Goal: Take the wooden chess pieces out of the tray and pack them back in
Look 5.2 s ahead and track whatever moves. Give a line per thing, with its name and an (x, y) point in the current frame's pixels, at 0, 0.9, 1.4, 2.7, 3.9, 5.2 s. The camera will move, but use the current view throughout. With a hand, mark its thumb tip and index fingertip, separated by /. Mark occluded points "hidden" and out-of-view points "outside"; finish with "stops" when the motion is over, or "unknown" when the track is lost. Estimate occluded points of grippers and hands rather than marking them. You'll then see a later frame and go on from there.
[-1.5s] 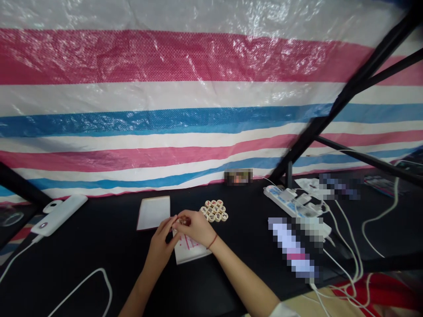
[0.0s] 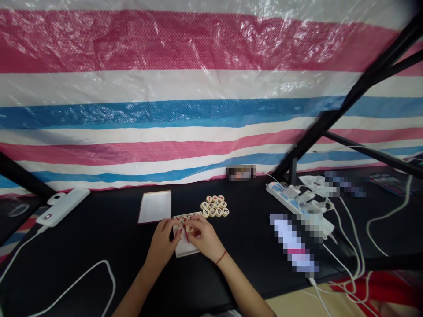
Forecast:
round wooden chess piece: (191, 229) (180, 231) (180, 234) (180, 234) hidden hidden
small bunch of round wooden chess pieces: (205, 206) (205, 206) (204, 205) (196, 215) (186, 228) hidden
left hand: (177, 230)/(180, 225) (172, 228)/(175, 222) (173, 227)/(175, 221) (173, 225)/(169, 226) (182, 232)/(188, 215) (192, 227)/(195, 212)
right hand: (189, 235)/(183, 226) (183, 233)/(181, 227) (204, 199)/(206, 198) (193, 213)/(194, 211) (191, 236)/(183, 234) (213, 202)/(211, 197)

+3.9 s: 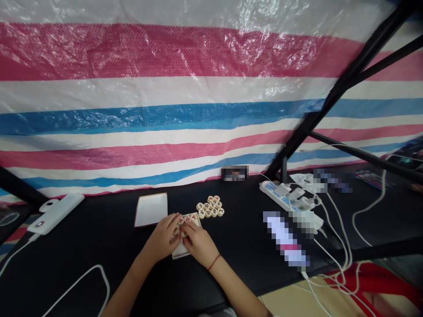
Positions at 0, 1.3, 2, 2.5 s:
small bunch of round wooden chess pieces: (213, 199) (210, 200) (183, 223) hidden
round wooden chess piece: (214, 213) (214, 213) (208, 212) (203, 211)
left hand: (178, 233)/(183, 216) (188, 228)/(191, 213) (187, 221)/(189, 212) (195, 233)/(195, 232)
right hand: (187, 237)/(179, 235) (209, 202)/(206, 198) (187, 216)/(188, 212) (204, 209)/(204, 209)

